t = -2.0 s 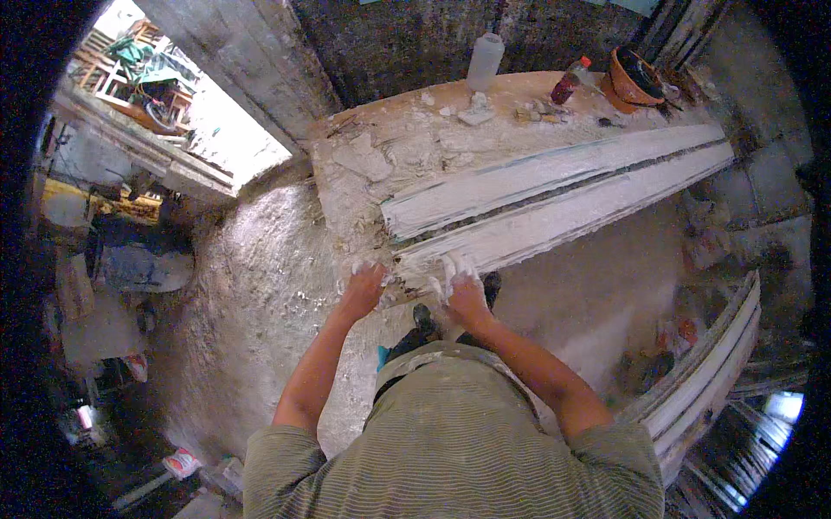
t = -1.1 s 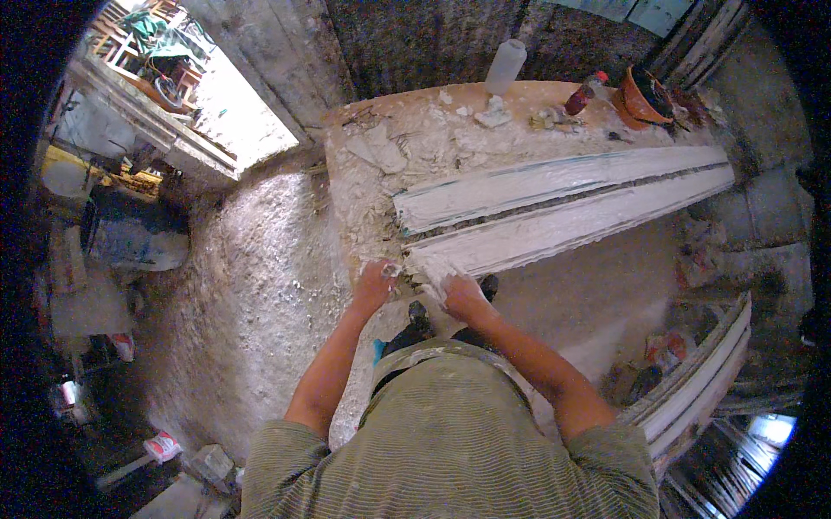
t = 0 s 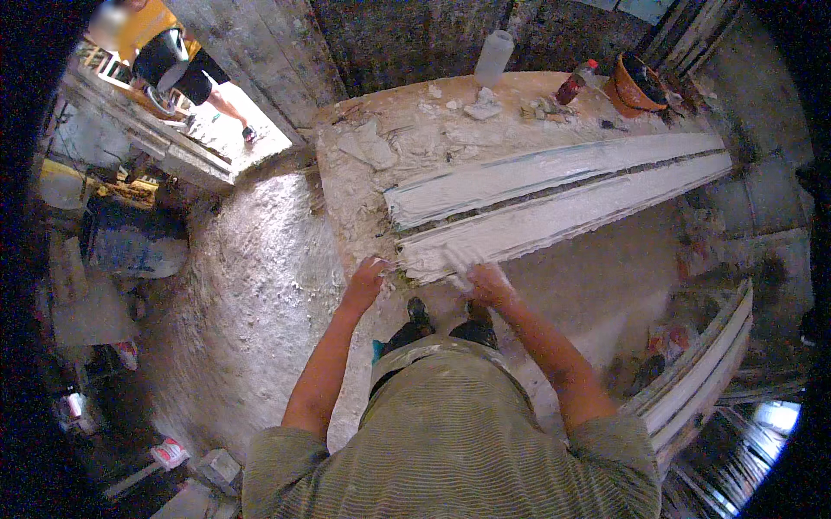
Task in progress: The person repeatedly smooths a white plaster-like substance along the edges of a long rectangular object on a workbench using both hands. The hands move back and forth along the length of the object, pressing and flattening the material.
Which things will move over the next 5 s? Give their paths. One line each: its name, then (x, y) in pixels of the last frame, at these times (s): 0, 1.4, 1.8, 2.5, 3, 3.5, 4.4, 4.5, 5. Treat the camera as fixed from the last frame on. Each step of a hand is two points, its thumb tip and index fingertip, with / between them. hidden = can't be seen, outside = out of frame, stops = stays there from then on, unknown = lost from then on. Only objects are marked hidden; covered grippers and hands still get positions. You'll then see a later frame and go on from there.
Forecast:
left hand: (381, 277)/(387, 264) (388, 264)/(387, 241) (441, 273)/(461, 241) (537, 245)/(548, 219) (574, 228)/(583, 206) (631, 210)/(639, 191) (599, 199)/(594, 176) (606, 190)/(602, 170) (628, 147)/(610, 141)
right hand: (462, 288)/(463, 273) (404, 269)/(419, 261) (543, 214)/(546, 216) (622, 192)/(623, 198) (600, 197)/(605, 197) (667, 186)/(668, 188) (599, 211)/(598, 206) (601, 199)/(604, 199) (660, 171)/(659, 176)

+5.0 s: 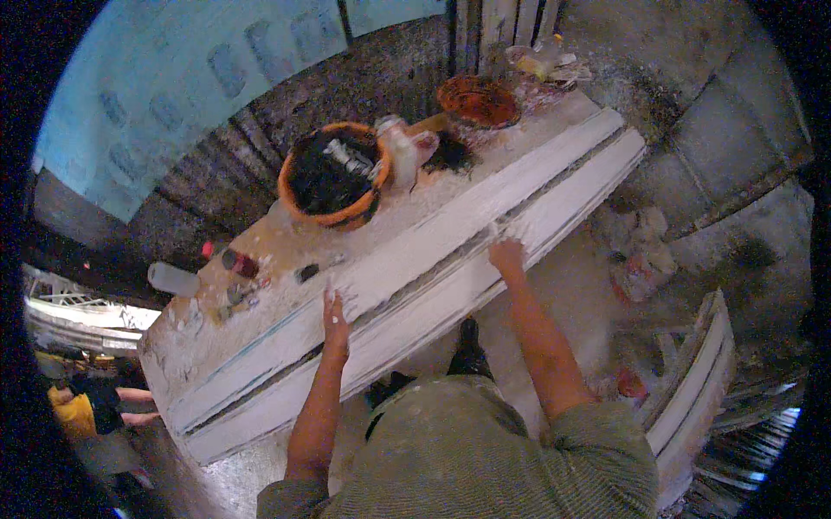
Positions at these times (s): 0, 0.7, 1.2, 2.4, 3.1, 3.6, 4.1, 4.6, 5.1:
left hand: (340, 296)/(332, 287) (497, 287)/(504, 254) (401, 364)/(408, 328) (548, 236)/(552, 208) (569, 222)/(569, 194) (614, 190)/(610, 170) (592, 200)/(575, 180) (512, 305)/(485, 313) (493, 387)/(471, 399)
right hand: (487, 247)/(496, 248) (518, 231)/(527, 232) (462, 294)/(473, 288) (584, 177)/(587, 178) (574, 179)/(579, 178) (618, 148)/(619, 149) (591, 179)/(585, 173) (498, 245)/(486, 245) (468, 291)/(446, 289)

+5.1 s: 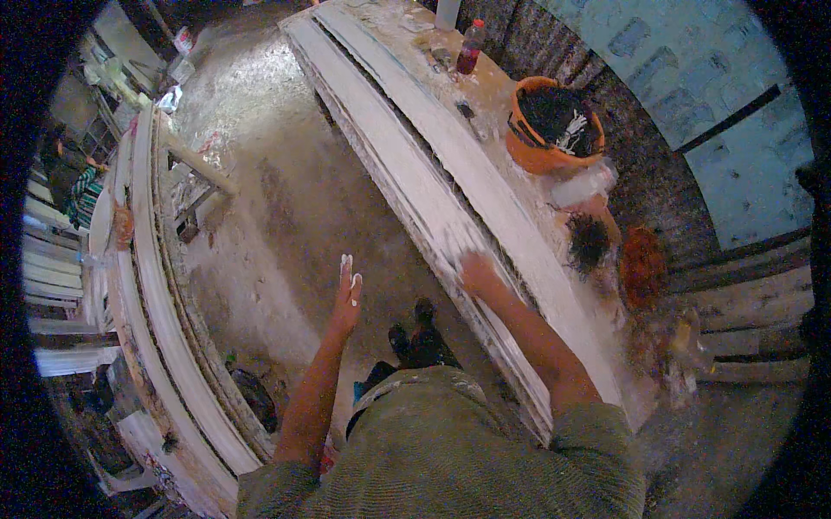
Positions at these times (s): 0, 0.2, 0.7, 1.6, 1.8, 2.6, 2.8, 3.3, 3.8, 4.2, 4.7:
left hand: (360, 277)/(350, 256) (353, 255)/(343, 237) (332, 176)/(327, 166) (279, 109)/(282, 106) (280, 88)/(281, 87) (273, 111)/(276, 102) (287, 125)/(293, 112) (353, 143)/(370, 127) (393, 167)/(423, 162) (404, 198)/(434, 201) (445, 261)/(479, 267)
right hand: (457, 279)/(460, 257) (481, 318)/(481, 299) (411, 219)/(412, 202) (362, 143)/(371, 137) (327, 101)/(331, 100) (334, 97)/(338, 91) (369, 151)/(374, 147) (438, 271)/(452, 256) (514, 360)/(522, 364) (494, 293)/(505, 296) (537, 372)/(545, 374)

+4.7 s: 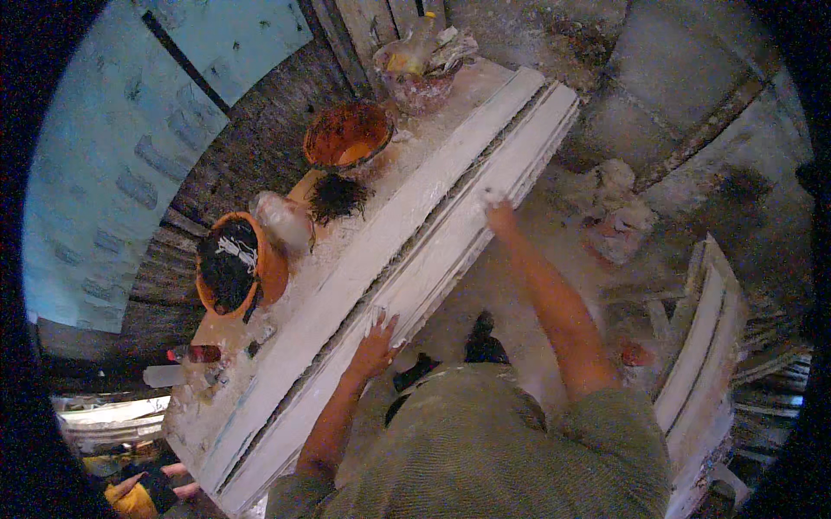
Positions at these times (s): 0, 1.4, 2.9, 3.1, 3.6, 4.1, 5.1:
left hand: (399, 348)/(394, 315) (474, 261)/(474, 230) (450, 314)/(451, 282) (451, 311)/(451, 283) (486, 258)/(490, 233) (528, 202)/(529, 179) (508, 190)/(496, 169)
right hand: (482, 211)/(482, 202) (520, 220)/(509, 209) (456, 273)/(455, 243) (460, 262)/(463, 248) (531, 151)/(534, 149) (535, 180)/(539, 175) (558, 92)/(554, 93)

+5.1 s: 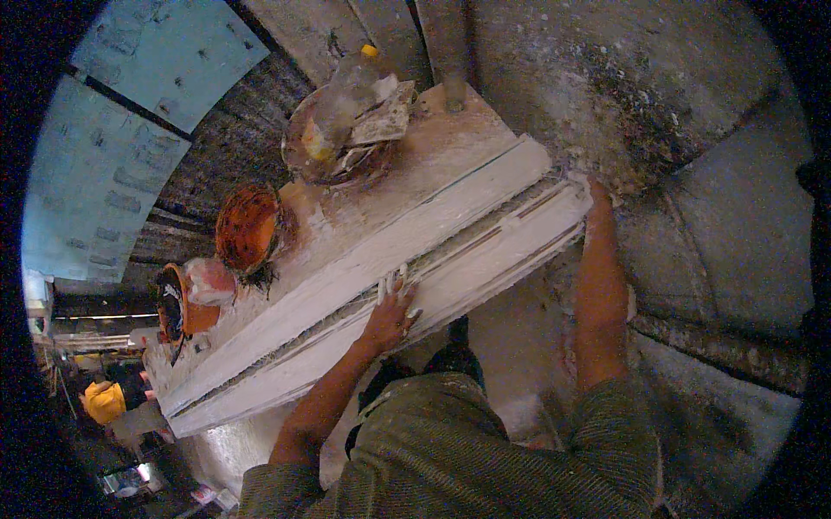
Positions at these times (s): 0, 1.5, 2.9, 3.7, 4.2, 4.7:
left hand: (417, 314)/(415, 283) (400, 308)/(393, 276) (292, 356)/(282, 335) (347, 331)/(343, 304) (352, 334)/(348, 308) (356, 328)/(351, 301)
right hand: (582, 173)/(580, 170) (642, 68)/(636, 59) (363, 292)/(371, 275) (508, 230)/(522, 226) (593, 179)/(601, 180) (590, 182)/(598, 183)

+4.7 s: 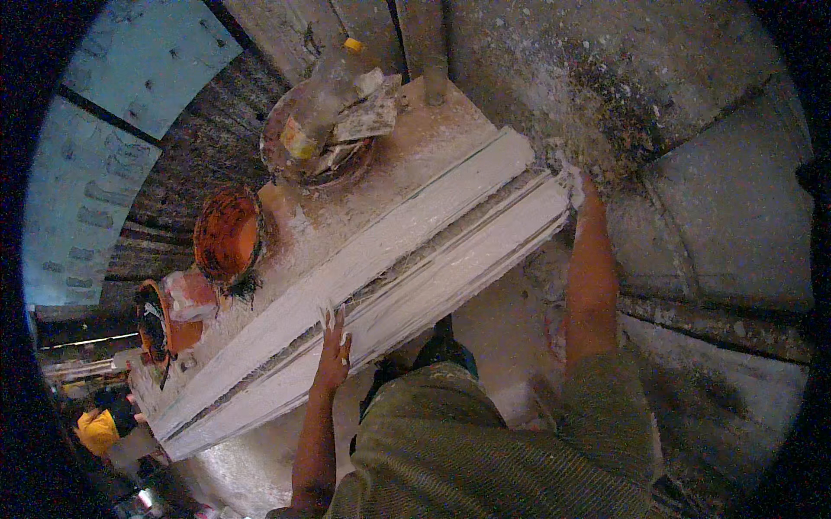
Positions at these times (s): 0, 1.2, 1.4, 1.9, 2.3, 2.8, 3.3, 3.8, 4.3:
left hand: (349, 335)/(342, 308) (357, 346)/(352, 322) (356, 350)/(352, 326) (349, 351)/(344, 328) (347, 360)/(341, 338) (324, 357)/(319, 335) unknown
right hand: (566, 173)/(573, 174) (544, 236)/(558, 228) (557, 232)/(568, 226) (545, 220)/(550, 218) (564, 197)/(565, 193) (430, 287)/(435, 279) (541, 207)/(554, 200) (521, 203)/(529, 205) (442, 267)/(457, 256)

